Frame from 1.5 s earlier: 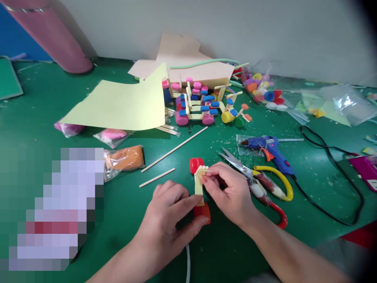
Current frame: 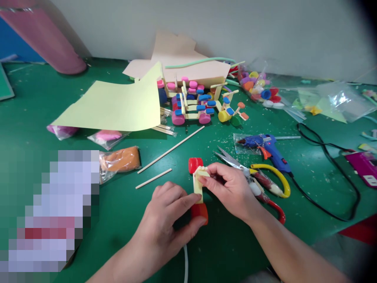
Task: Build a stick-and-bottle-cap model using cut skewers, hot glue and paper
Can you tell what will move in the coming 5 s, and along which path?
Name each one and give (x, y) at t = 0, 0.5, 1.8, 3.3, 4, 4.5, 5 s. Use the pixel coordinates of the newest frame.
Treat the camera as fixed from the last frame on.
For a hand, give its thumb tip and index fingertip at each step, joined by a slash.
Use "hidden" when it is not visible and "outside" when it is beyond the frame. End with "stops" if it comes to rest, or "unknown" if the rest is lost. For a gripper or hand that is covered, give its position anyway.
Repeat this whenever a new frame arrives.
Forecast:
left hand: (198, 214)/(204, 201) (199, 214)/(206, 203) (199, 215)/(204, 198) (201, 217)/(204, 197) (201, 218)/(206, 192) (201, 217)/(202, 206) (201, 221)/(203, 207)
right hand: (200, 178)/(200, 182) (200, 179)/(200, 183) (200, 183)/(199, 186) (204, 182)/(196, 180) (202, 180)/(193, 178) (205, 202)/(196, 202) (202, 214)/(193, 217)

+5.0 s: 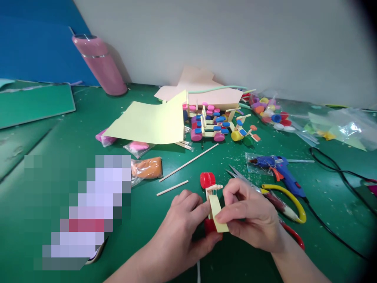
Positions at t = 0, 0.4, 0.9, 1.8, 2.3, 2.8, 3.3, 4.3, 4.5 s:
left hand: (217, 233)/(218, 221) (215, 233)/(218, 220) (216, 232)/(220, 216) (217, 231)/(223, 211) (217, 231)/(223, 210) (217, 231)/(222, 209) (216, 234)/(223, 206) (214, 227)/(220, 199) (214, 228)/(217, 202)
right hand: (221, 224)/(215, 225) (223, 214)/(216, 213) (224, 201)/(218, 198) (222, 188)/(218, 183) (222, 188)/(217, 185) (226, 195)/(222, 192) (227, 213)/(221, 211) (222, 195)/(221, 181) (220, 190)/(216, 183)

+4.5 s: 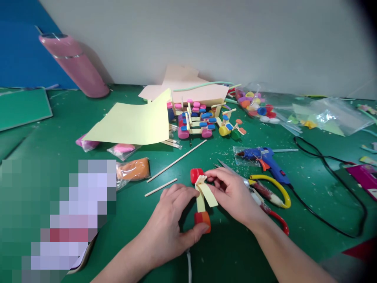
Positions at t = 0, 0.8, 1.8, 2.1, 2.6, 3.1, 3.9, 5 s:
left hand: (202, 223)/(204, 198) (202, 224)/(201, 205) (204, 222)/(206, 191) (206, 222)/(207, 192) (205, 221)/(206, 190) (199, 215)/(199, 196) (198, 216)/(209, 204) (199, 213)/(207, 199)
right hand: (207, 185)/(203, 178) (201, 187)/(202, 177) (207, 183)/(202, 184) (203, 180)/(200, 182) (210, 173)/(206, 167) (212, 190)/(210, 179) (208, 194)/(206, 198) (206, 191)/(203, 194)

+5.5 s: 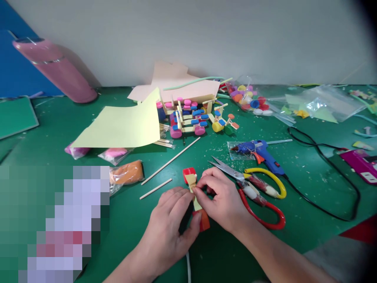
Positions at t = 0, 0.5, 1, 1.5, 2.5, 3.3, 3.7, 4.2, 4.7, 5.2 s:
left hand: (195, 212)/(199, 198) (198, 218)/(198, 200) (199, 218)/(198, 216) (197, 216)/(199, 206) (198, 219)/(197, 206) (199, 216)/(198, 196) (200, 217)/(195, 191) (201, 222)/(196, 191) (203, 226)/(196, 194) (203, 226)/(194, 198)
right hand: (198, 189)/(198, 193) (203, 199)/(200, 197) (200, 200)/(198, 203) (206, 192)/(204, 189) (198, 198)/(203, 199) (199, 201)/(205, 200) (199, 202)/(204, 200) (200, 193)/(200, 184) (197, 187)/(192, 187) (195, 191)/(186, 193)

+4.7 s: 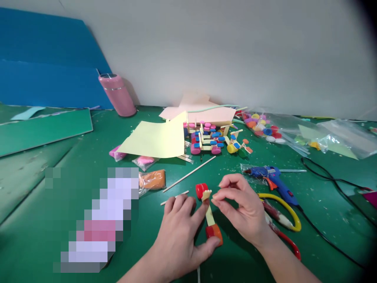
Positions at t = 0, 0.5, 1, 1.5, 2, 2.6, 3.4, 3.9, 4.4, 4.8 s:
left hand: (218, 240)/(213, 208) (218, 239)/(211, 212) (218, 240)/(212, 205) (218, 239)/(212, 205) (216, 238)/(210, 208) (209, 199)/(209, 196) (205, 201)/(204, 197) (205, 198)/(202, 209) (204, 197)/(203, 208) (204, 195)/(203, 207)
right hand: (217, 199)/(214, 199) (215, 203)/(209, 203) (214, 192)/(211, 192) (212, 189)/(209, 189) (220, 196)/(216, 186) (216, 202)/(212, 190) (214, 201)/(212, 191) (214, 202)/(212, 196) stops

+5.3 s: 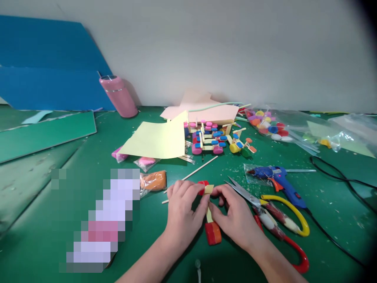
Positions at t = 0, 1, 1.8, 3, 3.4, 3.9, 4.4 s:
model with red and orange bottle caps and yellow paper strips: (209, 213) (208, 215) (208, 212) (209, 211) (210, 211) (211, 208) (216, 216)
left hand: (205, 194)/(206, 192) (205, 194)/(207, 193) (203, 198)/(202, 195) (206, 195)/(203, 194) (205, 196)/(202, 196) (203, 194)/(204, 193) (208, 206)/(212, 184)
right hand: (213, 204)/(212, 199) (212, 202)/(212, 197) (209, 195)/(207, 195) (212, 187)/(210, 187) (209, 193)/(207, 184) (212, 193)/(209, 190) (214, 200)/(210, 199)

